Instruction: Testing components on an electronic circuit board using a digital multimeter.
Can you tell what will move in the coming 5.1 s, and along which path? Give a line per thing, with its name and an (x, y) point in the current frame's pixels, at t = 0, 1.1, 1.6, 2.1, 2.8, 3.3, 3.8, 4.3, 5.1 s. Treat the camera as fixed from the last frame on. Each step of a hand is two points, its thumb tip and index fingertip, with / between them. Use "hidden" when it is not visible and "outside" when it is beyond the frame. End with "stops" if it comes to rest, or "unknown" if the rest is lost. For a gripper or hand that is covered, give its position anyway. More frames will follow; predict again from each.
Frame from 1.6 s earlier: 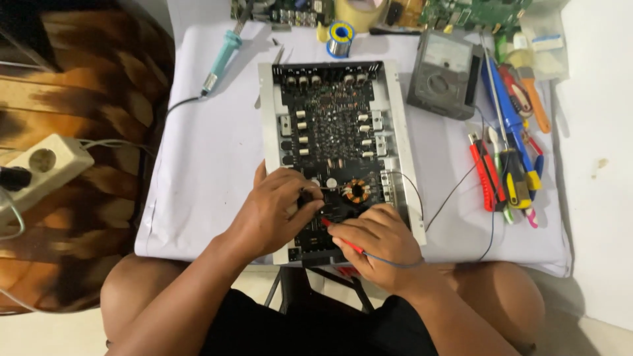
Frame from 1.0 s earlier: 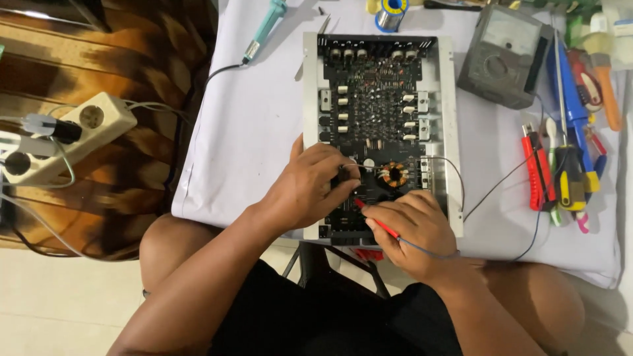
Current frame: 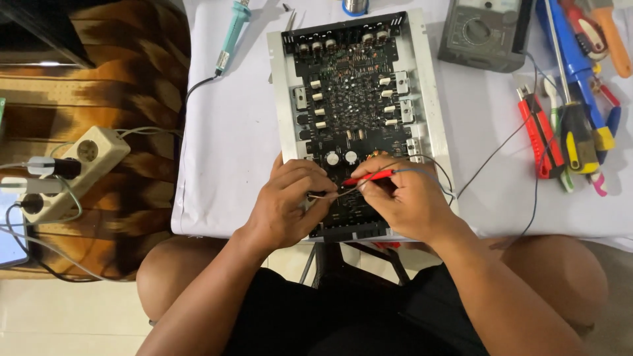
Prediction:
red multimeter probe: (369, 177) (365, 177) (366, 178) (365, 177) (366, 177) (382, 197) (380, 197) (379, 199) (375, 207)
right hand: (361, 185)/(354, 180) (363, 187)/(351, 183) (359, 188)/(350, 182) (357, 180)/(348, 177) (356, 185)/(350, 180) (364, 198)/(365, 192) (364, 194)/(367, 193) (363, 197)/(364, 198) (357, 203)/(358, 203)

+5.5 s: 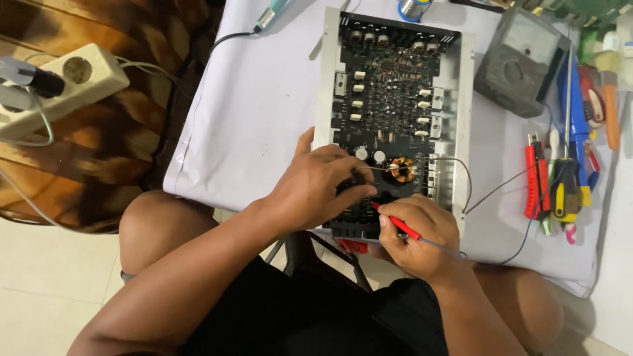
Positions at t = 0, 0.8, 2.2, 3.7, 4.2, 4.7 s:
red multimeter probe: (398, 222) (393, 218) (495, 179) (432, 143) (474, 180) (448, 131)
black multimeter probe: (354, 179) (358, 176) (355, 139) hidden (342, 124) (363, 65)
left hand: (369, 189)/(366, 180) (374, 188)/(366, 179) (375, 145)/(374, 136) (361, 130)/(360, 123) (371, 130)/(371, 119) (391, 82)/(387, 78)
right hand: (382, 212)/(381, 213) (378, 209)/(378, 210) (479, 170)/(479, 161) (420, 130)/(410, 125) (454, 174)/(449, 157) (432, 130)/(427, 119)

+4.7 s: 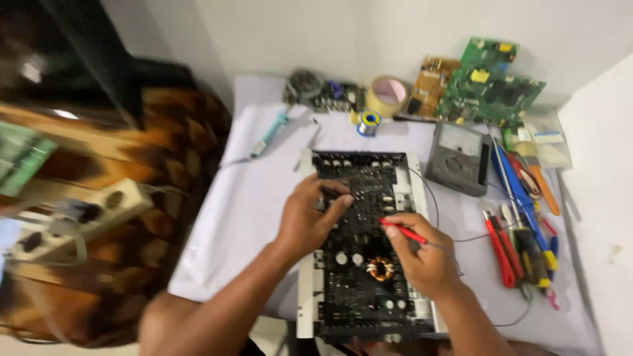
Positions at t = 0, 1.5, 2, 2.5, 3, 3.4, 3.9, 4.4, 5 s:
red multimeter probe: (405, 231) (390, 236) (389, 236) (389, 237) (388, 239) (382, 248) (380, 245) stops
black multimeter probe: (330, 192) (345, 218) stops
left hand: (351, 202)/(349, 198) (357, 221)/(355, 215) stops
right hand: (392, 232)/(387, 223) (385, 235)/(382, 229) (384, 235)/(381, 231) (383, 237)/(380, 232) (381, 240)/(378, 233) (377, 248)/(372, 244) (375, 244)/(371, 241) stops

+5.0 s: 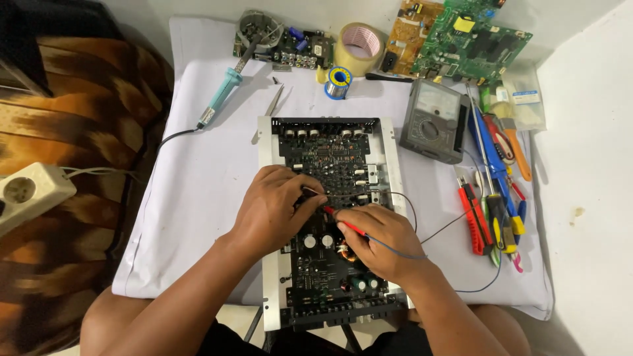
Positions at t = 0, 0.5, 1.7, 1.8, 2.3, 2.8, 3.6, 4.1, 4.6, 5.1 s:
red multimeter probe: (345, 222) (357, 213) (355, 212) (353, 211) (352, 212) (353, 212) (381, 199) (380, 199) (378, 198) (386, 191)
black multimeter probe: (308, 194) (304, 193) (316, 201) (317, 201) (317, 202) (317, 203) (300, 186) (272, 162) (293, 177) (293, 175)
left hand: (322, 198)/(320, 190) (316, 194)/(316, 187) (330, 202)/(327, 196) (330, 202)/(327, 197) (330, 202)/(328, 198) (330, 202)/(328, 198) (316, 187)/(314, 180) (291, 165)/(290, 161) (311, 178)/(312, 168) (308, 178)/(309, 172)
right hand: (343, 221)/(333, 216) (352, 215)/(349, 207) (352, 213)/(347, 208) (351, 214)/(346, 208) (351, 216)/(346, 207) (350, 215)/(345, 207) (372, 199)/(370, 192) (371, 197)/(367, 191) (371, 198)/(367, 191) (380, 190)/(376, 185)

